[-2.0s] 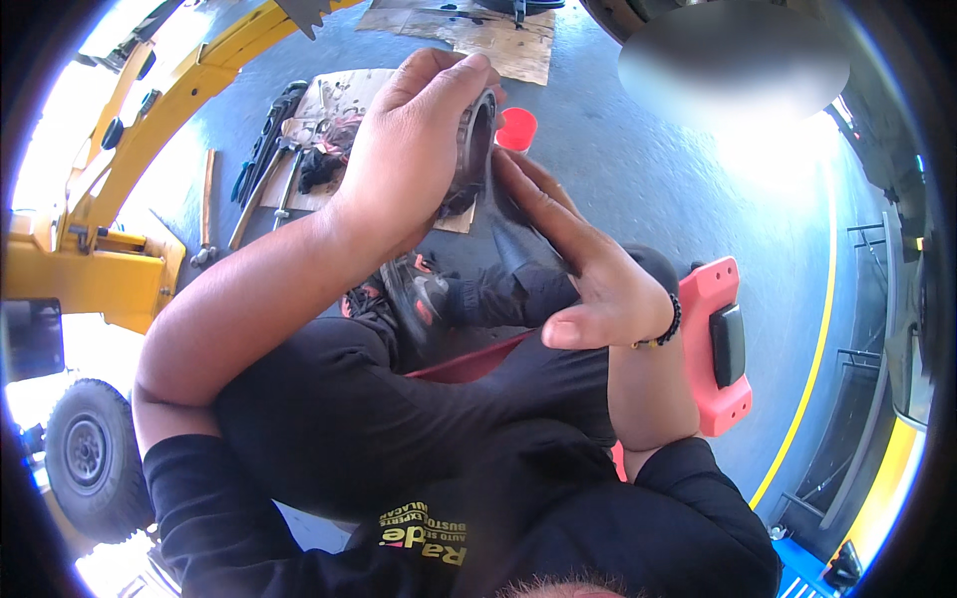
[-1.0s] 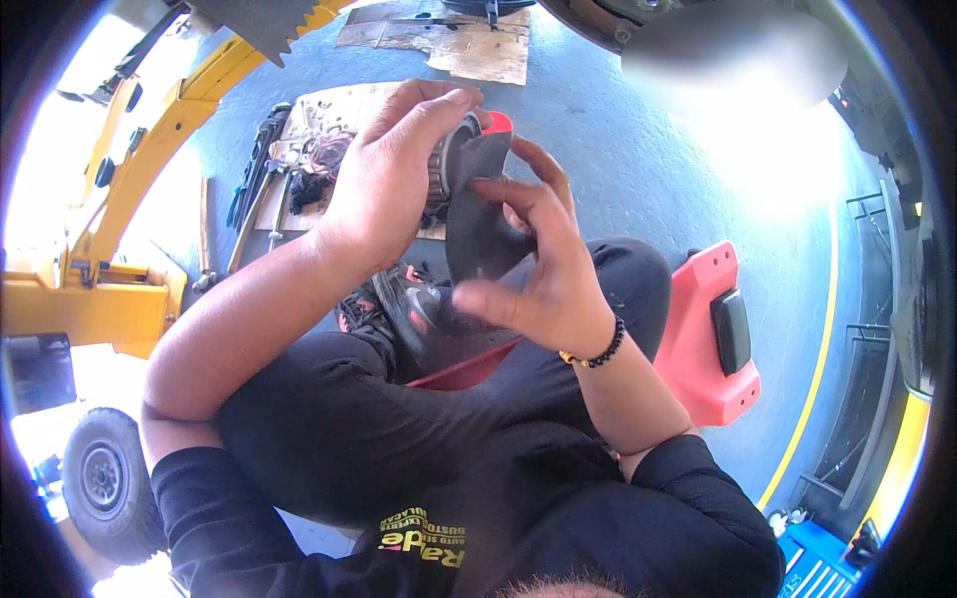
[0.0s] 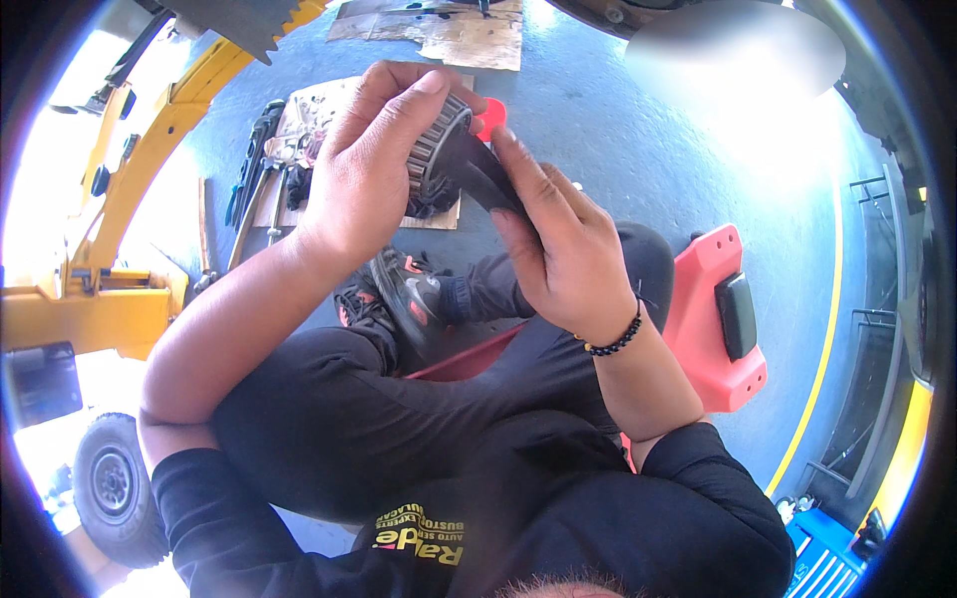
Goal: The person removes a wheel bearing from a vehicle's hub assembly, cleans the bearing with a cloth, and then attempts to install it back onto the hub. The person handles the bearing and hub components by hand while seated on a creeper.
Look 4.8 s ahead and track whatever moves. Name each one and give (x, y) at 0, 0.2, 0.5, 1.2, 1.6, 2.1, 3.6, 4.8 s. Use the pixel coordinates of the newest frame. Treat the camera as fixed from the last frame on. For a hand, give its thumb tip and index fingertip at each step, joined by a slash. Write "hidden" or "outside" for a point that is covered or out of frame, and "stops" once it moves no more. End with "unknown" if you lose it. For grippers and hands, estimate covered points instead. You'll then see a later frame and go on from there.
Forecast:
steel tapered roller bearing: (438, 147) (451, 150) (448, 144) (471, 141) (494, 151) (523, 237) (532, 272) (579, 215)
dark grey sandpaper sheet: (483, 175) (472, 178) (489, 205) (499, 216) (541, 224) (577, 297) (591, 335) (628, 285)
left hand: (412, 82)/(456, 84) (441, 90)/(473, 94) (435, 91)/(466, 99) (472, 96)/(494, 96) (475, 208)/(513, 105) (501, 315)/(552, 176) (528, 319)/(537, 202) (522, 284)/(538, 128)
right hand: (498, 219)/(488, 153) (492, 212)/(479, 153) (466, 274)/(471, 171) (503, 263)/(444, 210) (588, 254)/(495, 201) (572, 345)/(503, 252) (522, 336)/(488, 286) (579, 295)/(559, 245)

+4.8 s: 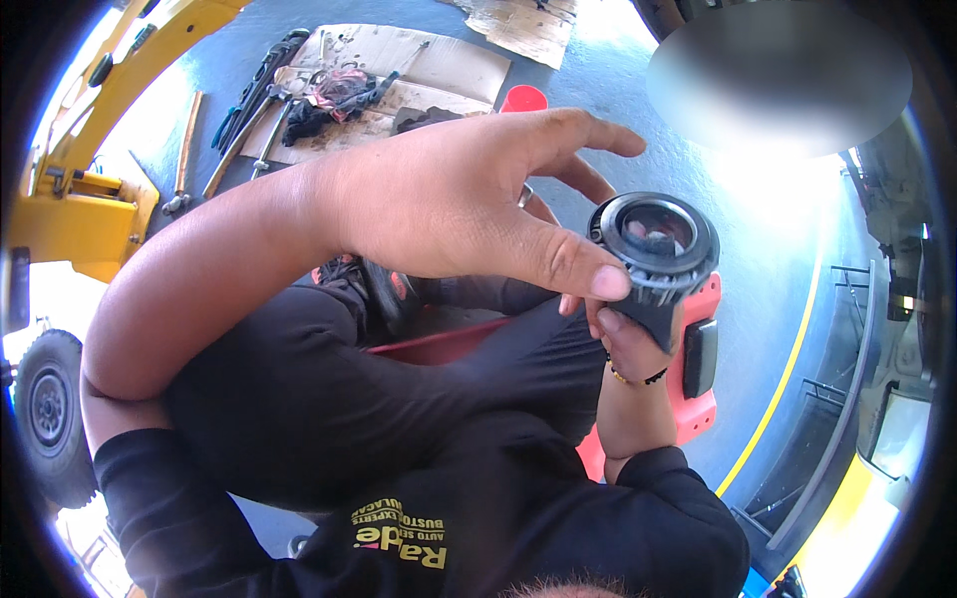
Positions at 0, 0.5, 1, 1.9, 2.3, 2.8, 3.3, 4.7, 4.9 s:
steel tapered roller bearing: (655, 247) (640, 281) (608, 327) (648, 309) (624, 326) (608, 295) (602, 269) (660, 180) (611, 206)
dark grey sandpaper sheet: (652, 317) (602, 260) (583, 292) (656, 306) (616, 310) (594, 299) (596, 274) (734, 211) (650, 234)
left hand: (593, 301)/(626, 145) (609, 346)/(664, 228) (547, 390)/(663, 296) (582, 325)/(723, 268) (579, 330)/(697, 303) (561, 286)/(675, 268) (573, 260)/(678, 238) (637, 174)/(627, 158) (576, 188)/(604, 149)
right hand: (601, 314)/(595, 261) (577, 328)/(585, 271) (559, 384)/(538, 316) (711, 363)/(643, 284) (602, 304)/(610, 209) (578, 284)/(583, 193) (567, 251)/(588, 184) (632, 163)/(714, 162) (601, 187)/(618, 165)

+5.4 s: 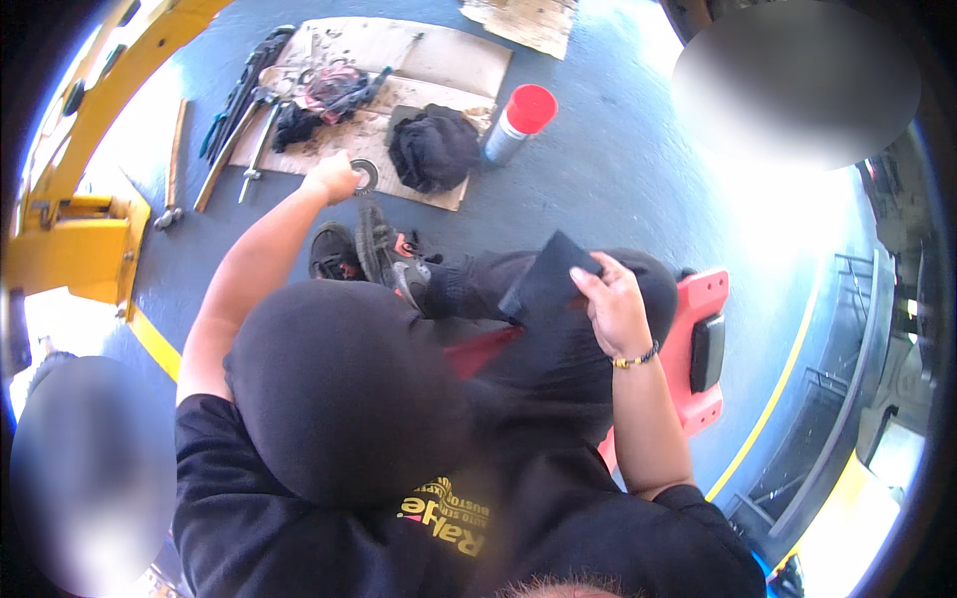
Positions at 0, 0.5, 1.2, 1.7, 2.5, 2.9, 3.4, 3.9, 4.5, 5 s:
steel tapered roller bearing: (362, 176) (370, 168) (384, 154) stops
dark grey sandpaper sheet: (547, 280) (588, 139) outside outside (736, 21) (712, 1) outside (733, 1) (742, 11) (747, 15)
left hand: (354, 174)/(346, 162) (510, 122)/(505, 56) (665, 22)/outside unknown
right hand: (575, 269)/(571, 256) (605, 178)/(614, 181) (670, 189)/(665, 175) (636, 377)/(658, 380) stops

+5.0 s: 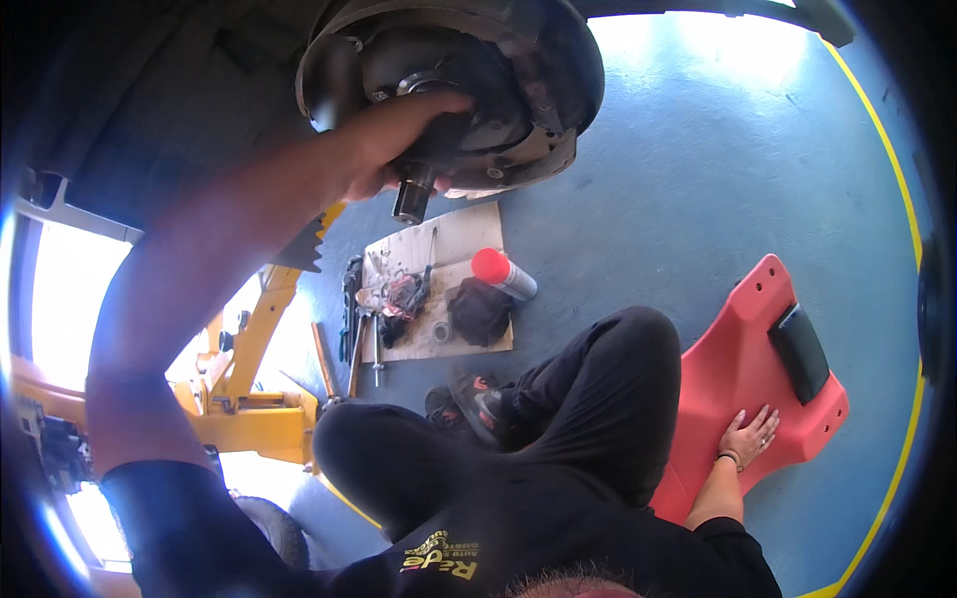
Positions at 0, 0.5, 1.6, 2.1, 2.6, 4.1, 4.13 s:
dark grey sandpaper sheet: (437, 142) (459, 130) (490, 117) (482, 118) (478, 133) (520, 117) (521, 114)
left hand: (468, 97)/(462, 140) (434, 99)/(489, 120) (452, 112)/(483, 125) (442, 137)/(456, 108) (444, 121)/(456, 111) (451, 98)/(465, 112) (452, 101)/(473, 120)
right hand: (746, 413)/(769, 405) (723, 326)/(734, 309) (481, 81)/(483, 100) (491, 77)/(466, 100) (481, 91)/(448, 108) (498, 92)/(516, 99) (499, 88)/(519, 88)

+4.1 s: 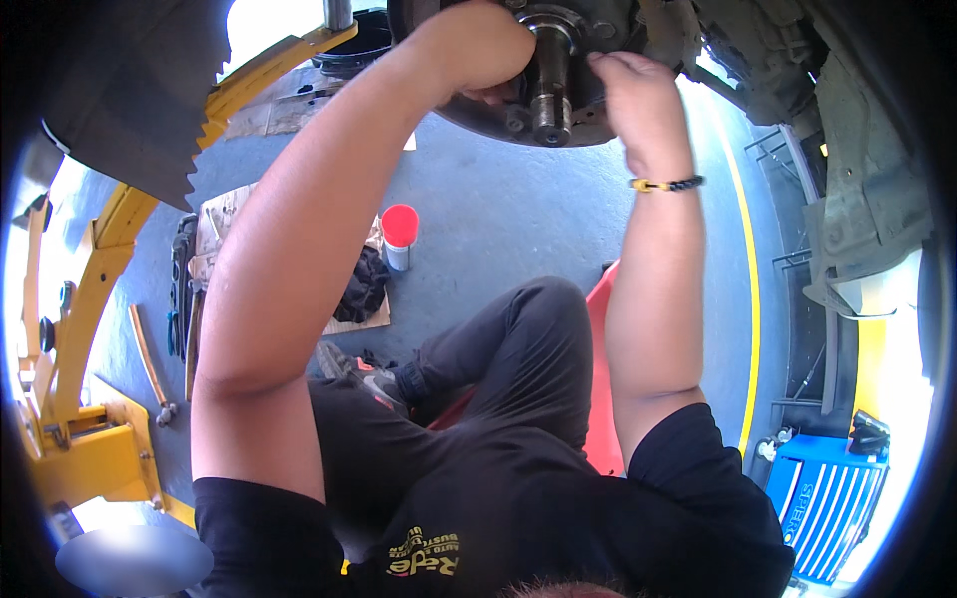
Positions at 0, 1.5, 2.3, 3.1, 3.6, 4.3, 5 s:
dark grey sandpaper sheet: (583, 82) (534, 59) (545, 66) (575, 64) (558, 60) (557, 75) (574, 85)
left hand: (527, 37)/(515, 62) outside (261, 14)/(262, 8) (339, 65)/(314, 54) (425, 52)/(384, 54) (409, 76)/(380, 59) (487, 62)/(534, 81)
right hand: (587, 55)/(582, 61) (564, 37)/(516, 42) (590, 47)/(558, 34) (554, 25)/(536, 57) (599, 36)/(570, 21) (603, 50)/(575, 50) (585, 50)/(551, 51)

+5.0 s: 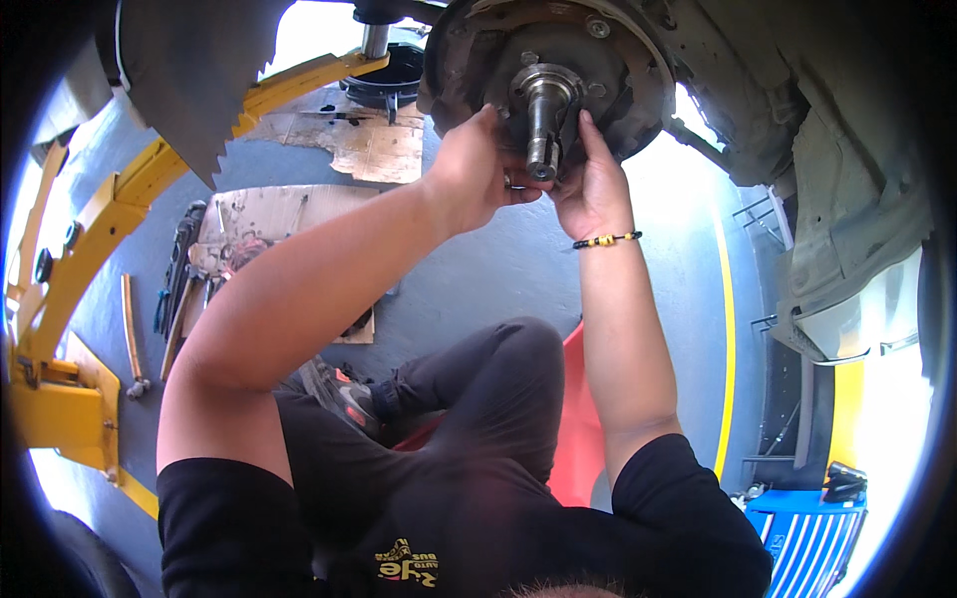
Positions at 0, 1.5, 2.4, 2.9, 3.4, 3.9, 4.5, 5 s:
dark grey sandpaper sheet: (568, 142) (521, 107) (513, 114) (499, 111) (466, 123) (492, 111) (512, 119) (502, 122)
left hand: (497, 114)/(535, 135) (528, 76)/(556, 109) (512, 73)/(540, 112) (533, 85)/(521, 109) (525, 111)/(494, 107) (538, 101)/(514, 110) (514, 76)/(542, 93) (546, 102)/(526, 117)

